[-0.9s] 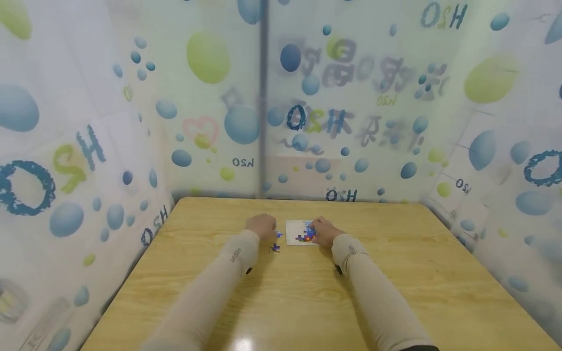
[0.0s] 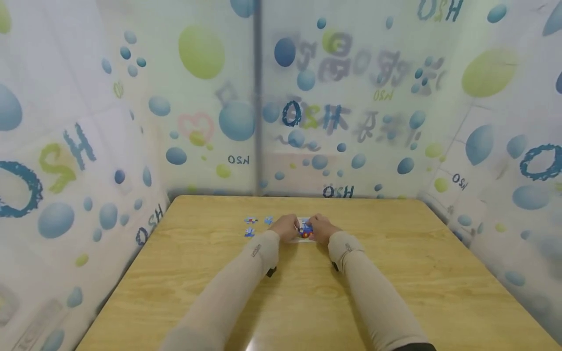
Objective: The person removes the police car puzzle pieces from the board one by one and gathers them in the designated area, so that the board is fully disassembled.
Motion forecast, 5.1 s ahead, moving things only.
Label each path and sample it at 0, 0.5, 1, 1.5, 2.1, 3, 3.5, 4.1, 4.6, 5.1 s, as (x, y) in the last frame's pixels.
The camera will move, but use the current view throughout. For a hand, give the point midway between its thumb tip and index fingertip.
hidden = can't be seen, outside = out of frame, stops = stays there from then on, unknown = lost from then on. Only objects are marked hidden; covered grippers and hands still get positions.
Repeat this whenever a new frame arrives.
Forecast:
dark blue and red puzzle piece: (304, 234) (268, 233) (257, 244) (251, 247) stops
left hand: (294, 232) (258, 232) (247, 244) (243, 246) (242, 247) (243, 238) (280, 226) (297, 226) (298, 225) (301, 219)

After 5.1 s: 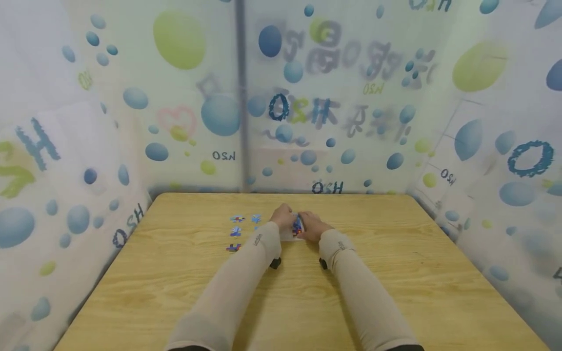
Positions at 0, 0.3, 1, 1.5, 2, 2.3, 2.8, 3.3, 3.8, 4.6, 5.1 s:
light blue corner puzzle piece: (298, 219) (296, 217) (296, 216) (295, 216) (296, 216) (290, 213) (241, 205) (218, 220) stops
left hand: (289, 217) (288, 217) (289, 218) (288, 218) (286, 216) (283, 212) (235, 203) (211, 218) (211, 218) (261, 215) (286, 227)
right hand: (293, 222) (293, 228) (294, 233) stops

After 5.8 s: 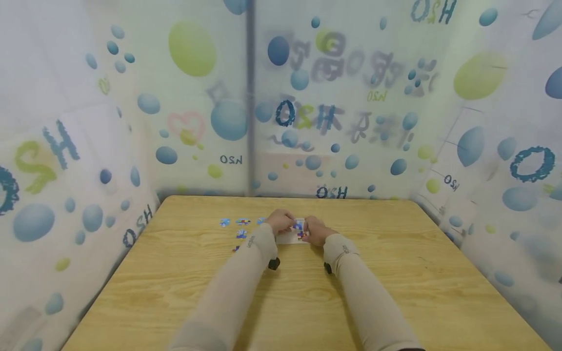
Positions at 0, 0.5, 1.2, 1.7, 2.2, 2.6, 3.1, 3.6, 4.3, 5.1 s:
blue edge puzzle piece: (298, 226) (254, 221) (224, 235) stops
purple and red corner puzzle piece: (301, 235) (301, 235) (301, 235) (301, 235) (301, 235) (301, 235) (302, 235) (305, 231) (260, 225) (224, 245)
left hand: (291, 223) (247, 219) (216, 233) (215, 235) (226, 224) (272, 230) (292, 239) (300, 232) (253, 227) (215, 247)

